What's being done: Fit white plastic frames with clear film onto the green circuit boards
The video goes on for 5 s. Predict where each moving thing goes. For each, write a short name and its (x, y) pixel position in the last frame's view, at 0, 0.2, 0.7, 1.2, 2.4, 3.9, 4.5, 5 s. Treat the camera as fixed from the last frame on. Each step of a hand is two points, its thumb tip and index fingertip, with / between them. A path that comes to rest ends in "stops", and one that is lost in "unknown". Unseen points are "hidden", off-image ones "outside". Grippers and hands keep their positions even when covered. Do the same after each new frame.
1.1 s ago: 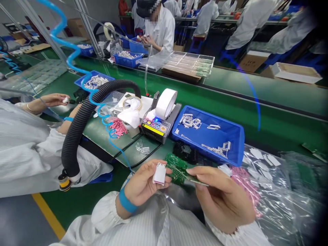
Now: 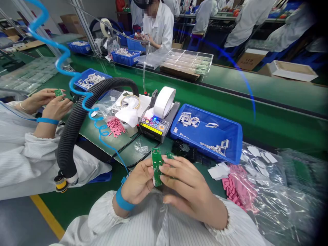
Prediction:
green circuit board: (157, 166) (162, 159) (242, 113) hidden (311, 144) hidden hidden hidden
left hand: (155, 169)/(166, 162) (167, 167)/(168, 157) (165, 158)/(168, 154) (142, 156)/(143, 157) (153, 134)/(150, 132) (56, 167)/(51, 143) (145, 147)/(144, 145) (139, 146)/(141, 141)
right hand: (165, 200)/(161, 181) (167, 174)/(169, 173) (244, 128)/(247, 128) unknown

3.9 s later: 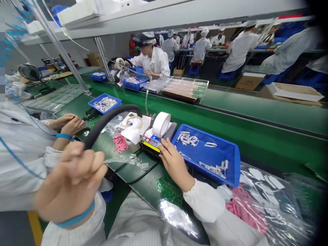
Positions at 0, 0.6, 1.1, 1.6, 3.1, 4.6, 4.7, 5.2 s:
left hand: (79, 170)/(77, 154) (144, 164)/(143, 162) (139, 162)/(141, 158) (145, 158)/(149, 157) (175, 170)/(173, 182) (157, 193)/(158, 201) (164, 192)/(164, 200) (159, 183)/(159, 189)
right hand: (163, 154)/(156, 144) (161, 154)/(156, 145) (158, 155)/(155, 146) (159, 155)/(156, 145) (181, 186)/(176, 182) (208, 154)/(209, 149) (207, 156)/(208, 152) (197, 155)/(198, 150)

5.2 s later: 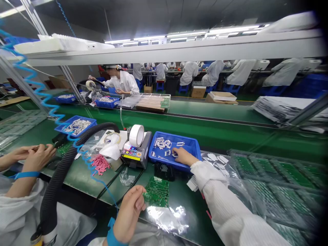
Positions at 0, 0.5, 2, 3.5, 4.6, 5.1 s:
white plastic frame: hidden (150, 182) (83, 230) (130, 238) (150, 233) (141, 197)
dark translucent screen panel: hidden hidden (173, 179) (145, 216) (157, 209) (149, 189)
left hand: (142, 187)/(144, 193) (149, 188)/(148, 184) (82, 228)/(86, 219) (121, 234)/(143, 236) outside/(162, 228) (138, 190)/(149, 196)
right hand: (172, 154)/(172, 150) (155, 173)/(151, 174) (172, 181)/(168, 172) (153, 215)/(149, 201) (164, 202)/(162, 209) (172, 210)/(175, 220)

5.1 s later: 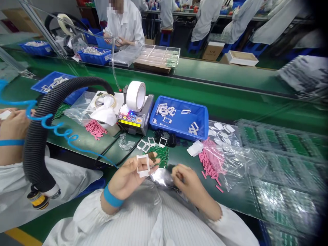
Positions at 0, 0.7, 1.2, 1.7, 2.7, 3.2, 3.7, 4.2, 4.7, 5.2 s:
white plastic frame: (143, 165) (144, 178) (138, 194) (149, 207) (135, 173) (142, 180) (150, 173) (149, 173) (133, 175) (139, 193)
dark translucent screen panel: (152, 158) (157, 173) (158, 182) (159, 183) (150, 168) (159, 177) (155, 172) (154, 173) (162, 166) (153, 171)
left hand: (140, 159)/(152, 164) (138, 171)/(155, 179) (129, 186)/(153, 197) (140, 234)/(162, 204) (128, 162)/(144, 172) (136, 167)/(156, 179) (155, 181)/(152, 162) (153, 182)/(146, 167) (127, 171)/(142, 169) (129, 189)/(149, 186)
right hand: (173, 173)/(175, 181) (157, 180)/(158, 168) (167, 197)/(163, 169) (168, 173)/(168, 178) (169, 174)/(169, 182) (162, 181)/(160, 166) (157, 175)/(165, 173) (151, 179)/(160, 174) (163, 172)/(165, 161) (156, 181)/(153, 162)

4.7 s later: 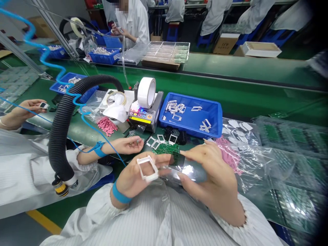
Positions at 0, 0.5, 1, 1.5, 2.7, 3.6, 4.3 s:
white plastic frame: (148, 169) (155, 186) (156, 189) (168, 161) (164, 163) (166, 180) (168, 178)
dark translucent screen panel: (177, 162) (167, 167) (174, 159) (172, 171) (164, 162) (166, 178) (168, 177)
white square backing sheet: hidden hidden hidden hidden (213, 145) (177, 169) (174, 168)
left hand: (142, 165)/(155, 163) (146, 181)/(164, 180) (150, 190)/(164, 176) (172, 175)/(166, 163) (160, 160)/(165, 157) (160, 176)/(174, 176) (165, 178)/(177, 177)
right hand: (178, 168)/(180, 157) (169, 176)/(167, 158) (177, 163)/(176, 156) (175, 177)/(182, 170) (198, 153)/(201, 150) (174, 162)/(170, 160) (174, 163)/(167, 157)

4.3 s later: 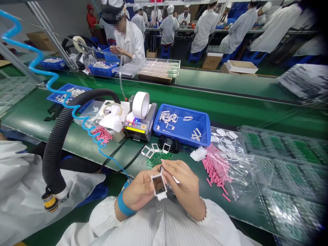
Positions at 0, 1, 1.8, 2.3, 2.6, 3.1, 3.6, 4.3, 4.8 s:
white plastic frame: (159, 186) (162, 193) (163, 198) (168, 184) (171, 190) (163, 187) (155, 190) (143, 175) (103, 185)
dark translucent screen panel: (159, 184) (162, 191) hidden hidden hidden hidden hidden hidden (103, 184)
white square backing sheet: (165, 176) (177, 188) (164, 193) (168, 183) (171, 190) (163, 187) (155, 190) (143, 175) hidden
pink rubber connector strip: hidden hidden hidden (210, 179) (203, 173) (162, 176) hidden hidden hidden
left hand: (156, 185)/(168, 185) (155, 186)/(171, 192) (164, 189)/(173, 193) (163, 178)/(177, 179) (166, 183)/(181, 183) (162, 182)/(172, 185) (153, 184)/(162, 193) (142, 186)/(148, 170) (102, 185)/(105, 177)
right hand: (166, 171)/(159, 166) (184, 195)/(166, 183) (172, 211)/(163, 203) (210, 178)/(212, 185) (202, 174)/(201, 178) (172, 178)/(166, 180) (155, 179)/(150, 180) (141, 179)/(141, 172) (139, 142)/(140, 144)

